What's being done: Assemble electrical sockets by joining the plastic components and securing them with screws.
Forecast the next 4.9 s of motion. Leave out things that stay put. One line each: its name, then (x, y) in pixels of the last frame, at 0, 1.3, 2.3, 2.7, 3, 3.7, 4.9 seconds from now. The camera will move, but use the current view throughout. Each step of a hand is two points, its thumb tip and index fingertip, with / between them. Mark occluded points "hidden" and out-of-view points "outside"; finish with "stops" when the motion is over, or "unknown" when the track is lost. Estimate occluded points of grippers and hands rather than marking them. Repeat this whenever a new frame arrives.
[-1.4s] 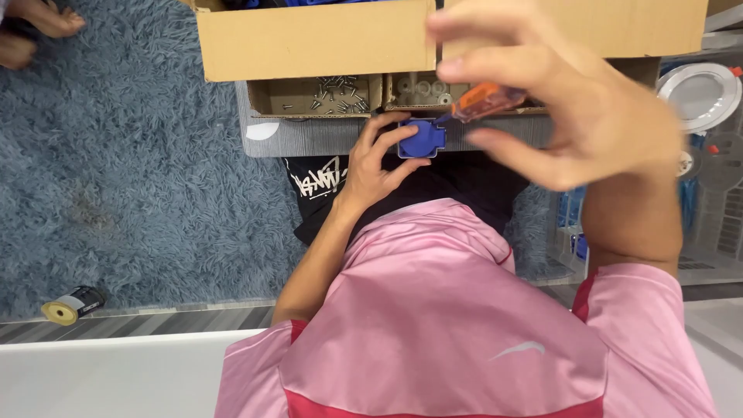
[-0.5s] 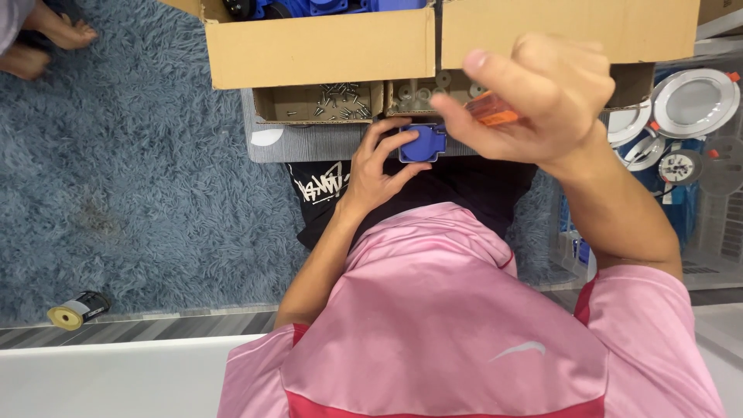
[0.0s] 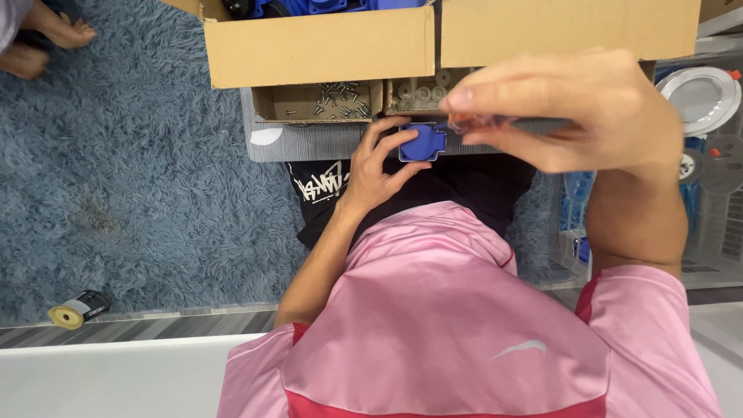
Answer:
orange-handled screwdriver: (470, 121) (466, 118) (467, 140) (477, 125) (475, 130) (483, 125) (375, 110)
right hand: (468, 139)/(458, 104) (425, 117)/(449, 84) (501, 146)/(465, 133) (449, 131)/(476, 87) (485, 134)/(470, 103) (451, 133)/(501, 85) (369, 125)/(392, 114)

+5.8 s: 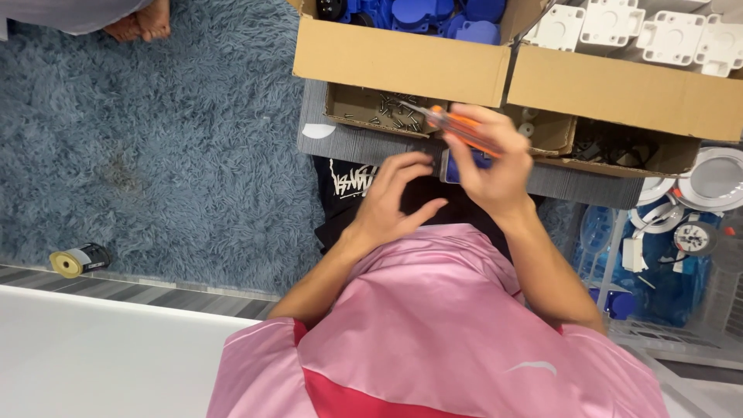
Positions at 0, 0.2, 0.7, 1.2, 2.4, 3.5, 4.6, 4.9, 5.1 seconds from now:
orange-handled screwdriver: (453, 123) (498, 141) (534, 167) (543, 169) (611, 184) (562, 189) (542, 187) (551, 207) (544, 192)
small metal screw: hidden (373, 97) (396, 133) (402, 143) (477, 192) hidden hidden hidden hidden
left hand: (443, 201)/(432, 169) (398, 167)/(389, 152) (396, 136)/(399, 124) (390, 142)/(394, 134) (472, 213)/(474, 186) (468, 184)/(475, 172) stops
right hand: (440, 134)/(472, 129) (513, 154)/(558, 153) (568, 183)/(618, 175) (584, 184)/(627, 175) (626, 193)/outside (512, 185)/(599, 159) (500, 208)/(550, 161) (564, 217)/(549, 196) (513, 206)/(551, 172)

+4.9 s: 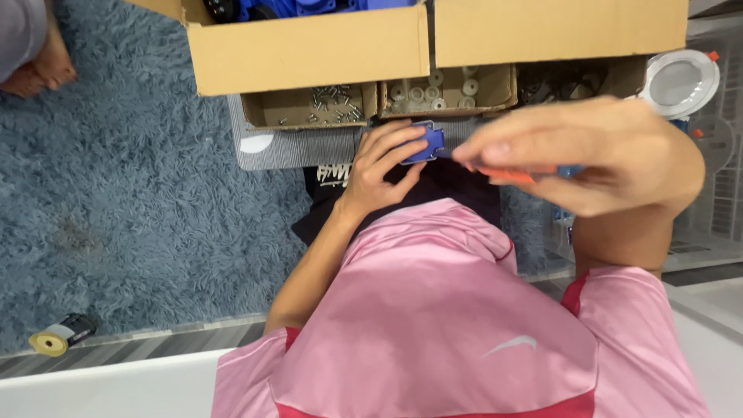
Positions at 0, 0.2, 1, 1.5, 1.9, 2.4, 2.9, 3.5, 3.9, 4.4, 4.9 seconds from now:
orange-handled screwdriver: (493, 171) (484, 156) (485, 156) (475, 155) (483, 166) (487, 165) (472, 162) (475, 169) (489, 154) (474, 128) (356, 107)
blue socket with white base: (423, 142) (419, 141) (419, 139) (420, 140) (421, 139) (421, 140) (420, 140) (421, 139) (422, 139) (418, 141) (403, 140)
left hand: (423, 158)/(426, 144) (421, 157)/(424, 143) (422, 154)/(423, 142) (423, 155)/(424, 142) (423, 154)/(424, 142) (423, 156)/(424, 142) (423, 155)/(424, 143) (423, 156)/(424, 144) (423, 155)/(423, 142) (406, 164)/(418, 145) (415, 170)/(406, 158)
right hand: (511, 177)/(486, 161) (458, 177)/(483, 133) (478, 174)/(472, 143) (433, 198)/(462, 127) (473, 179)/(467, 155) (464, 198)/(461, 143) (448, 171)/(466, 144) (520, 177)/(473, 163) (453, 166)/(506, 125) (492, 143)/(571, 120) (352, 120)/(368, 114)

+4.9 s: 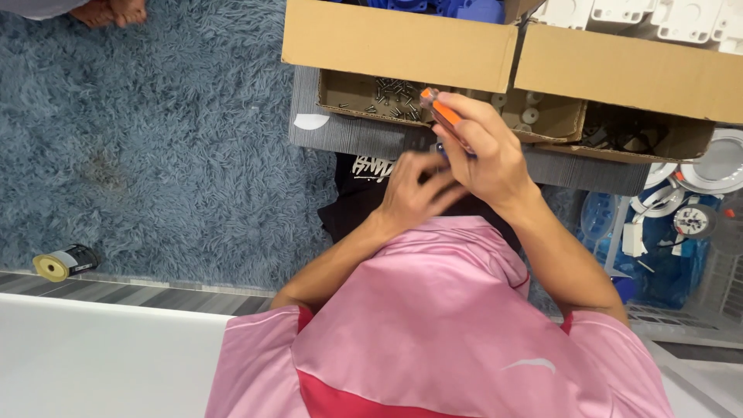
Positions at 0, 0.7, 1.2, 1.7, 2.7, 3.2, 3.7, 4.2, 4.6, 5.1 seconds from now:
orange-handled screwdriver: (441, 111) (486, 128) (518, 134) (528, 139) (535, 142) (532, 141) (537, 139) (540, 137) (542, 134) (544, 141)
left hand: (466, 185)/(461, 172) (473, 216)/(456, 204) (455, 208)/(447, 201) (464, 200)/(459, 208) (449, 172)/(445, 174) (460, 190)/(455, 198) (443, 199)/(454, 196) (456, 188)/(448, 199) (446, 198)/(450, 197) (451, 200)/(456, 204)
right hand: (431, 123)/(453, 121) (515, 149)/(557, 145) (559, 150)/(603, 146) (569, 150)/(610, 146) (575, 152)/(614, 150) (572, 154)/(611, 150) (578, 152)/(616, 151) (580, 152)/(618, 150) (583, 149)/(622, 149) (585, 155)/(625, 155)

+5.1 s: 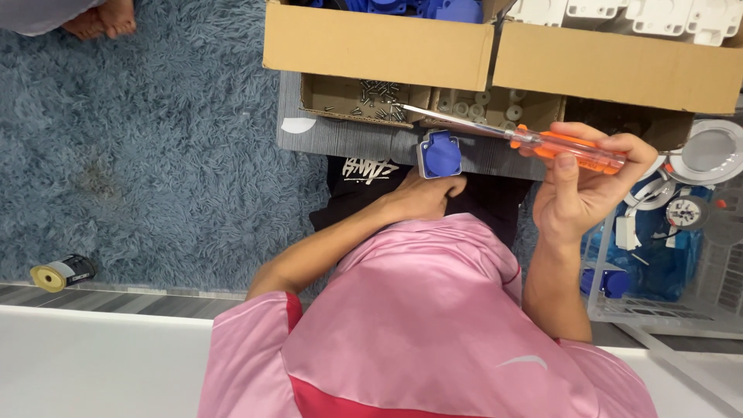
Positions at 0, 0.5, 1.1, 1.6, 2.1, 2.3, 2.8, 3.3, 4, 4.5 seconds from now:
orange-handled screwdriver: (526, 138) (528, 131) (539, 146) (555, 153) (596, 178) (588, 172) (568, 156) (555, 157) (543, 174) (542, 173)
small metal screw: hidden (366, 184) (396, 121) (409, 137) (450, 182) (467, 178) (468, 165) stops
left hand: (442, 199)/(448, 203) (387, 201)/(389, 196) (395, 127)/(397, 118) (404, 141)/(410, 131) (451, 195)/(452, 160) (446, 192)/(453, 155) (446, 175)/(451, 149) stops
right hand: (566, 150)/(605, 149) (568, 147)/(606, 144) (592, 156)/(628, 149) (611, 171)/(661, 153) (630, 189)/(737, 158) (615, 187)/(724, 141) (584, 174)/(672, 129) (529, 169)/(618, 117) (548, 195)/(582, 153) (514, 203)/(575, 147)

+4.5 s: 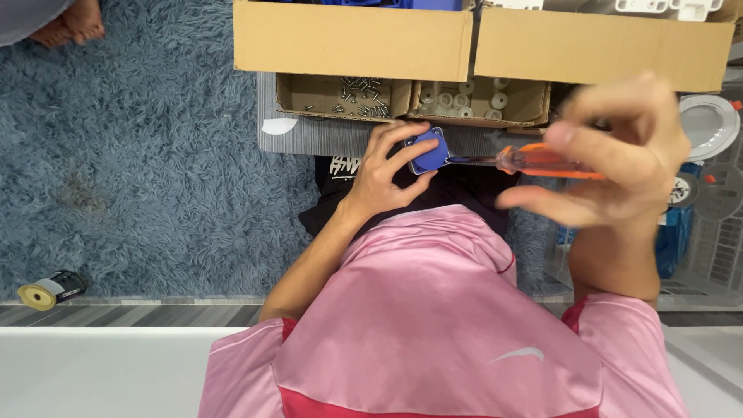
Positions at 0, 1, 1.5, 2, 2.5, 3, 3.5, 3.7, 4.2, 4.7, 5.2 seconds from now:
orange-handled screwdriver: (528, 160) (527, 168) (526, 163) (514, 175) (513, 170) (508, 169) (509, 168) (510, 176) (499, 179) (510, 163) (495, 126)
right hand: (502, 193)/(560, 131) (547, 176)/(546, 150) (474, 171)/(554, 134) (539, 187)/(532, 167) (467, 196)/(530, 144) (490, 189)/(519, 159) (523, 193)/(518, 175) (551, 186)/(517, 179) (501, 205)/(510, 183) (483, 169)/(535, 127) (503, 141)/(563, 127)

